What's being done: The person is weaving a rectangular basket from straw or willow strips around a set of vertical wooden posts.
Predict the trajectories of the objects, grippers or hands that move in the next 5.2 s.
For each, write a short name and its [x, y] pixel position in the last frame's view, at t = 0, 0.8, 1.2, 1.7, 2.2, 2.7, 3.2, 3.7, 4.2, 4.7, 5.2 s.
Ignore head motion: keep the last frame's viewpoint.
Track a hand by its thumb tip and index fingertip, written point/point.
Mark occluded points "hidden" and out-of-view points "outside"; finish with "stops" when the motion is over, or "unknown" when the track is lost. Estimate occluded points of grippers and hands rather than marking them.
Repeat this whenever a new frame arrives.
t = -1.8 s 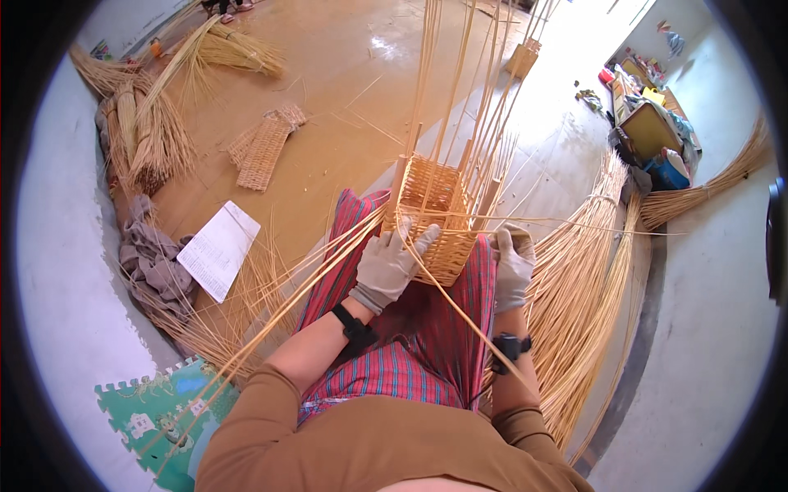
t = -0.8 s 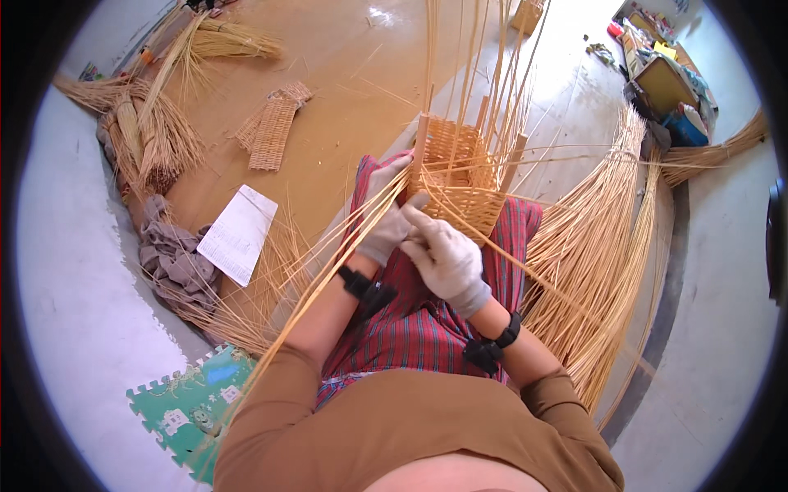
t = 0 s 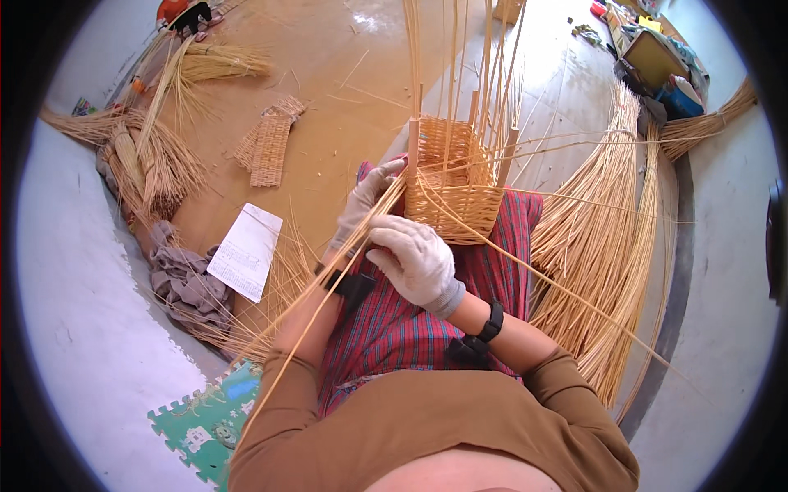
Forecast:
left hand: [390, 182]/[402, 159] [425, 199]/[418, 170] [426, 187]/[416, 170] [429, 197]/[410, 169] [398, 193]/[383, 176] [455, 157]/[447, 168] [462, 177]/[449, 185] [419, 218]/[417, 199] [396, 212]/[393, 185] [446, 172]/[452, 182] [448, 170]/[449, 167]
right hand: [373, 258]/[369, 234] [489, 203]/[489, 198] [440, 119]/[439, 82] [449, 185]/[447, 177] [458, 201]/[455, 185] [494, 187]/[495, 182] [511, 122]/[522, 119] [475, 163]/[481, 166] [486, 199]/[474, 211] [484, 144]/[488, 136] [516, 189]/[517, 164]

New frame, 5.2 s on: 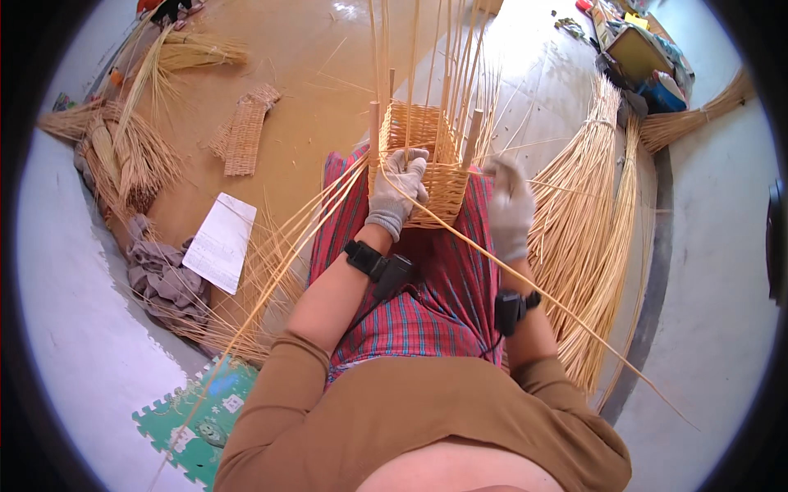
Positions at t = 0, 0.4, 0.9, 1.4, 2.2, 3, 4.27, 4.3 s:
left hand: [422, 157]/[423, 154] [367, 181]/[363, 176] [372, 172]/[374, 154] [394, 174]/[390, 161] [372, 182]/[361, 172] [442, 186]/[454, 150] [385, 186]/[372, 169] [379, 176]/[362, 159]
right hand: [491, 175]/[492, 150] [444, 187]/[459, 154] [372, 246]/[368, 228] [407, 117]/[400, 89] [498, 176]/[494, 166] [538, 156]/[529, 143] [425, 200]/[435, 183] [406, 221]/[414, 201]

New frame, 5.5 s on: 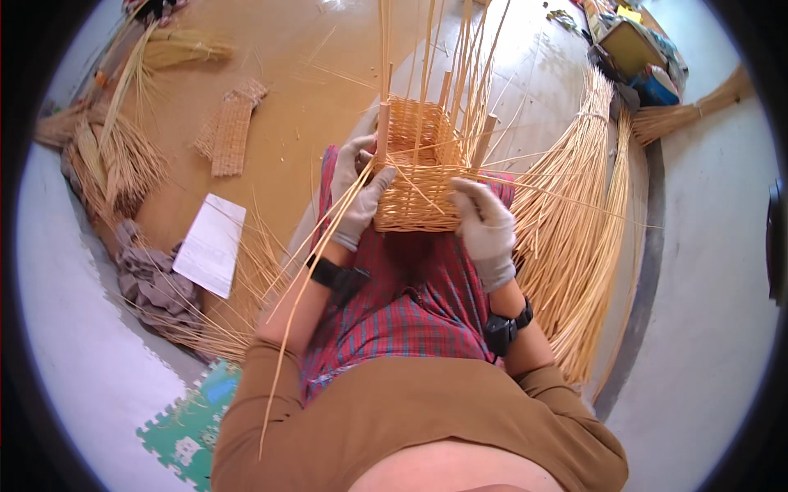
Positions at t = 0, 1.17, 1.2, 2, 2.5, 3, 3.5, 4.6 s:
left hand: [397, 169]/[380, 148] [382, 165]/[371, 153] [378, 167]/[365, 154] [397, 211]/[400, 176] [389, 200]/[377, 177] [410, 205]/[421, 161] [412, 199]/[428, 158] [403, 176]/[386, 162]
right hand: [463, 196]/[460, 179] [481, 164]/[488, 149] [484, 176]/[487, 163] [516, 149]/[519, 143] [485, 176]/[470, 182] [459, 125]/[456, 100] [491, 147]/[482, 112] [379, 233]/[369, 217]

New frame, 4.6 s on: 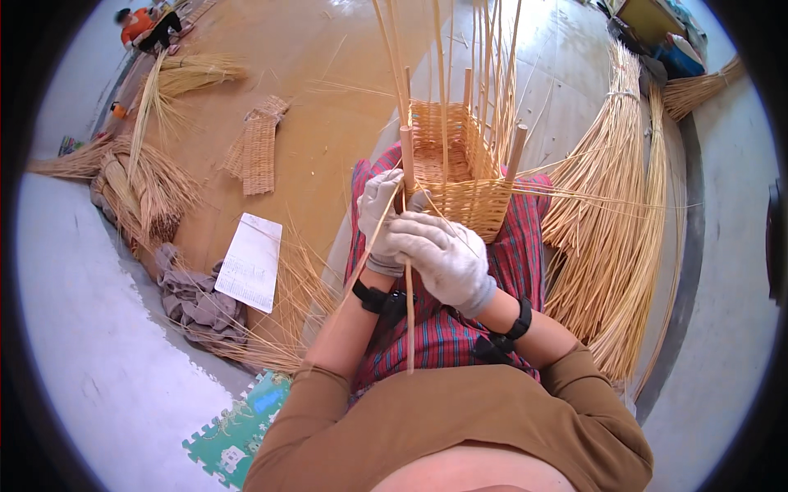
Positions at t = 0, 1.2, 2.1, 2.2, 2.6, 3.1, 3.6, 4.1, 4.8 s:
partly woven rectangular wicker basket: [453, 175] [421, 177] [452, 200] [457, 198] [454, 200] [453, 193] [454, 194] [445, 198] [447, 194]
left hand: [427, 192]/[407, 179] [482, 201]/[468, 169] [381, 214]/[376, 180] [384, 208]/[375, 173] [386, 203]/[368, 190] [422, 224]/[416, 183] [413, 220]/[409, 174] [461, 226]/[463, 173] [508, 201]/[529, 175]
right hand: [403, 258]/[391, 245] [532, 233]/[523, 223] [527, 210]/[545, 195] [487, 228]/[485, 217] [456, 174]/[459, 166] [464, 187]/[466, 188] [415, 109]/[416, 85] [504, 151]/[493, 145] [553, 148]/[575, 124]

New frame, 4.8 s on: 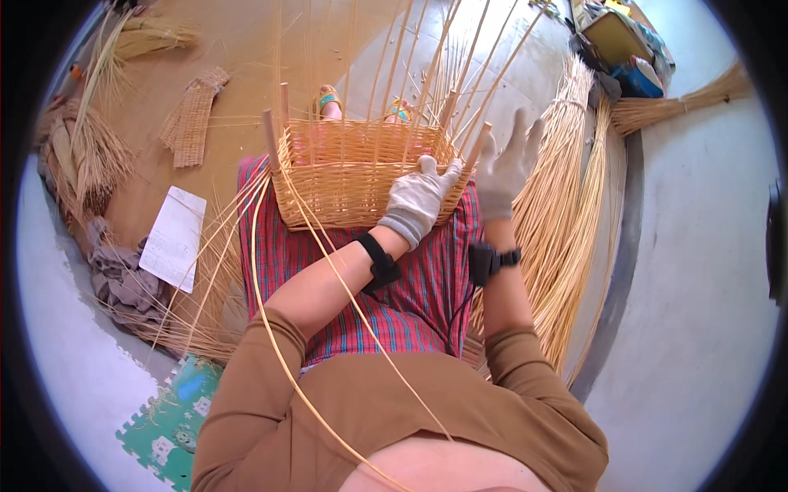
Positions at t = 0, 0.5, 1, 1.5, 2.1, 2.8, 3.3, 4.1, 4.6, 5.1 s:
left hand: [430, 185]/[454, 161] [283, 189]/[279, 187] [270, 172]/[275, 147] [279, 194]/[293, 167] [297, 171]/[291, 164] [349, 198]/[355, 153] [392, 195]/[411, 151] [283, 168]/[264, 157] [308, 200]/[294, 178] [334, 206]/[337, 174]
right hand: [481, 134]/[507, 113] [367, 227]/[353, 217] [265, 260]/[260, 239] [323, 264]/[315, 237] [307, 82]/[305, 54] [381, 91]/[387, 66] [450, 117]/[462, 84] [289, 244]/[287, 231] [320, 221]/[323, 197] [366, 149]/[365, 145]

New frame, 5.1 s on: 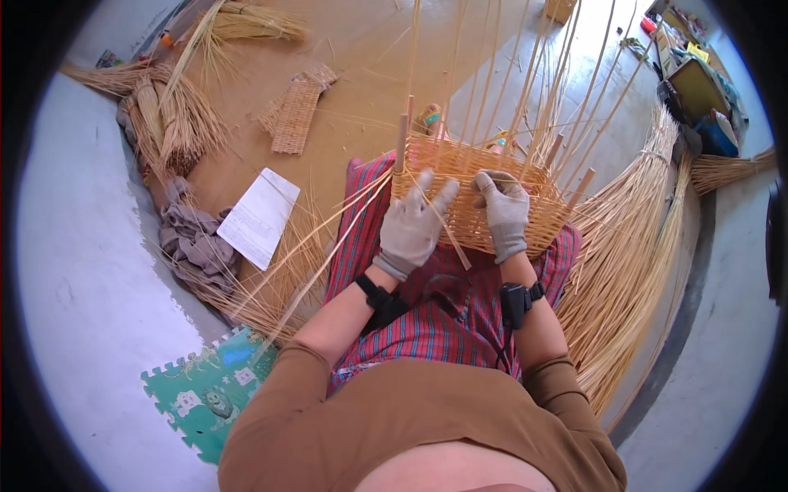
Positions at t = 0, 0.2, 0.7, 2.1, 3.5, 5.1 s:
left hand: [441, 223]/[452, 194] [443, 213]/[450, 169] [441, 212]/[441, 170] [415, 187]/[402, 170] [427, 172]/[423, 168] [409, 207]/[391, 172]
right hand: [480, 177]/[479, 172] [489, 172]/[480, 176] [531, 161]/[535, 146] [415, 178]/[420, 175] [477, 143]/[481, 139] [513, 143]/[502, 132]

